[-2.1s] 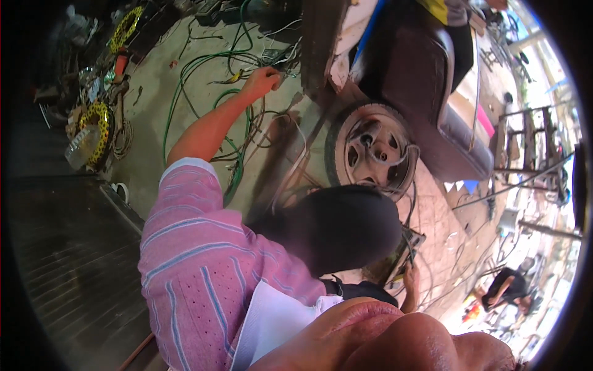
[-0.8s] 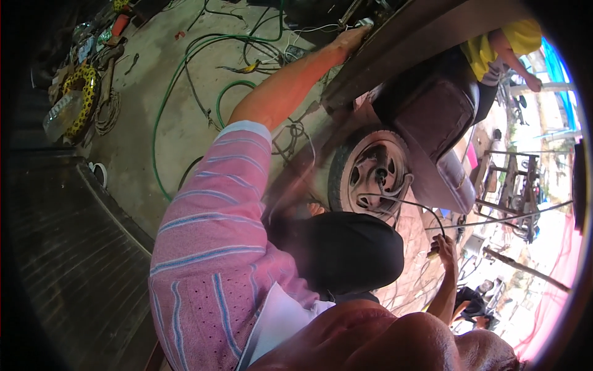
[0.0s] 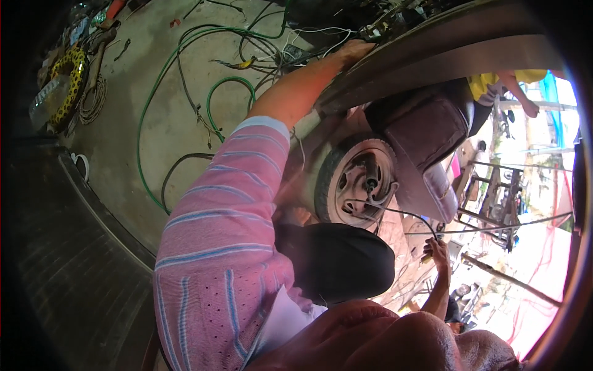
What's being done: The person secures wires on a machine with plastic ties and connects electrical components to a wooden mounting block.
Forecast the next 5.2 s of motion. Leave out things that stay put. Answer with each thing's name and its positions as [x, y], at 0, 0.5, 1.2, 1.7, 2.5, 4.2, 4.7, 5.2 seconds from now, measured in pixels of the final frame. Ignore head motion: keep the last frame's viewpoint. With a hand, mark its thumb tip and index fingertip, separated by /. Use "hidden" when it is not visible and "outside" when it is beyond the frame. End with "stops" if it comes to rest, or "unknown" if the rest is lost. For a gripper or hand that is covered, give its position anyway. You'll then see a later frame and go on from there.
yellow power strip: hidden hidden hidden hidden [368, 124] [379, 143] [373, 138] [378, 143]
white charger with white cable: hidden hidden hidden hidden [353, 144] [359, 128] [354, 118] [360, 118]
yellow plug with grey cord: [427, 256] [428, 262] [414, 269] [405, 262] [376, 154] hidden hidden hidden
left hand: [375, 52]/[380, 54] [369, 39]/[363, 32] [348, 36]/[344, 32] [308, 50]/[301, 48] [315, 186]/[315, 180] [331, 171]/[332, 156] [348, 174]/[348, 167] [353, 177]/[352, 168]
right hand: [433, 239]/[427, 244] [434, 247]/[430, 251] [421, 255]/[417, 259] [416, 247]/[410, 248] [370, 164]/[365, 150] [382, 159]/[380, 152] [375, 163]/[370, 156] [388, 161]/[367, 158]

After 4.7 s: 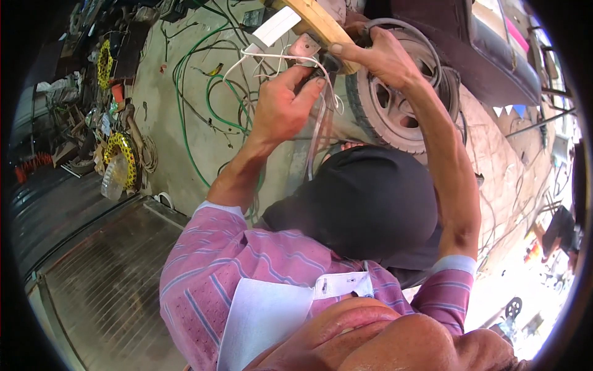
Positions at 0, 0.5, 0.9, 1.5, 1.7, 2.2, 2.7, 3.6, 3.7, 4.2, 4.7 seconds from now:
yellow power strip: [320, 26] [322, 26] [309, 27] [289, 40] [295, 39] [329, 16] [326, 18] [306, 19] [299, 18] [293, 26] [294, 29]
white charger with white cable: [276, 27] [274, 24] [273, 32] [265, 57] [267, 57] [171, 37] outside hidden hidden hidden hidden
yellow plug with grey cord: hidden hidden hidden [361, 56] [365, 56] hidden hidden [378, 76] [399, 67] [340, 33] [317, 21]
left hand: [318, 80]/[320, 73] [319, 79]/[321, 71] [270, 49]/[250, 24] [278, 60]/[266, 37] [275, 63]/[264, 45] [183, 36]/[180, 33] outside outside [289, 1]/outside outside outside
right hand: [334, 48]/[350, 46] [345, 35]/[338, 50] [334, 50]/[337, 47] [328, 65]/[332, 57] [332, 63]/[337, 51] [361, 44]/[358, 36] [358, 48]/[351, 45] [366, 41]/[353, 52] [398, 30]/[377, 34] [353, 13]/[337, 17] [321, 21]/[321, 10]

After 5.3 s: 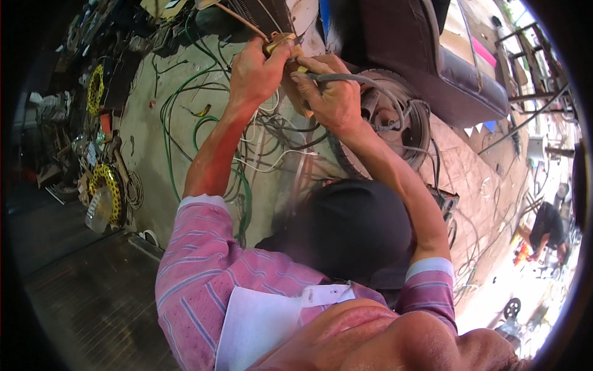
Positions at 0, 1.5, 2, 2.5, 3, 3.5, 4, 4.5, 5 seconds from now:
yellow power strip: [290, 72] [256, 50] [241, 42] [285, 63] stops
yellow plug with grey cord: [300, 73] [280, 71] stops
left hand: [291, 43]/[283, 39] [259, 27]/[247, 27] [247, 47]/[245, 54] [329, 147]/[317, 127] [396, 157]/[395, 145] [398, 134]/[393, 119] [346, 181]/[343, 174] [387, 188]/[389, 179] [388, 191]/[386, 180]
right hand: [297, 78]/[303, 59] [344, 146]/[343, 130] [477, 225]/[472, 217] [472, 237]/[468, 228] [465, 239]/[465, 231] [471, 253]/[470, 246] [461, 249]/[459, 245] [437, 250]/[427, 249] [436, 249]/[423, 251]

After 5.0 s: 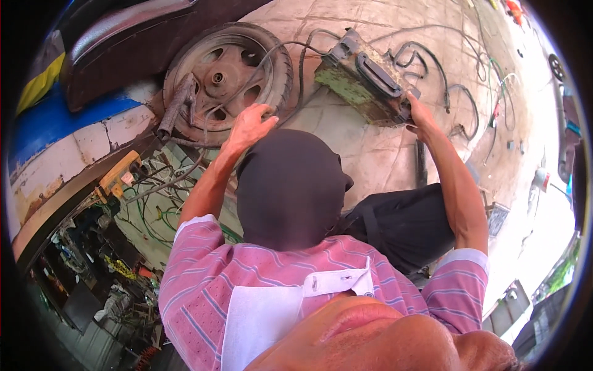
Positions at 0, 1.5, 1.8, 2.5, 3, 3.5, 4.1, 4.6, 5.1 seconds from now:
black welding electrode holder: [422, 162] [422, 162] [422, 162] [422, 162] [422, 162] [422, 162] [422, 162] [455, 151] [448, 133]
left hand: [275, 118]/[270, 110] [349, 67]/[336, 44] [355, 67]/[348, 42] [355, 66]/[352, 45] [351, 64]/[347, 43] [332, 60]/[324, 42] [291, 115]/[291, 103] [298, 118]/[297, 107] [293, 117]/[295, 108]
right hand: [409, 91]/[402, 106] [421, 97]/[419, 111] [419, 96]/[421, 110] [418, 92]/[420, 108] [415, 93]/[418, 112] [420, 95]/[421, 108] [426, 170]/[432, 169] [454, 169]/[454, 167] [449, 167]/[451, 165]

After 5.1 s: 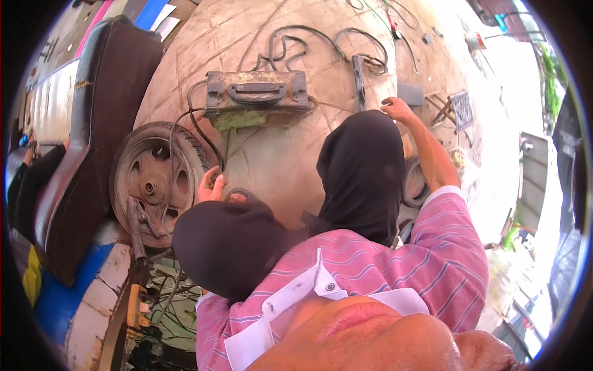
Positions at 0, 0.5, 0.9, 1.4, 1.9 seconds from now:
black welding electrode holder: [359, 80] [358, 80] [357, 82] [372, 46] [175, 94]
left hand: [221, 176]/[219, 167] [233, 192]/[229, 185] [235, 188]/[231, 181] [228, 165]/[223, 155] [213, 100]/[178, 75]
right hand: [382, 107]/[383, 103] [353, 95]/[362, 96] [354, 97]/[361, 99] [380, 32]/[371, 35] [171, 70]/[166, 82]

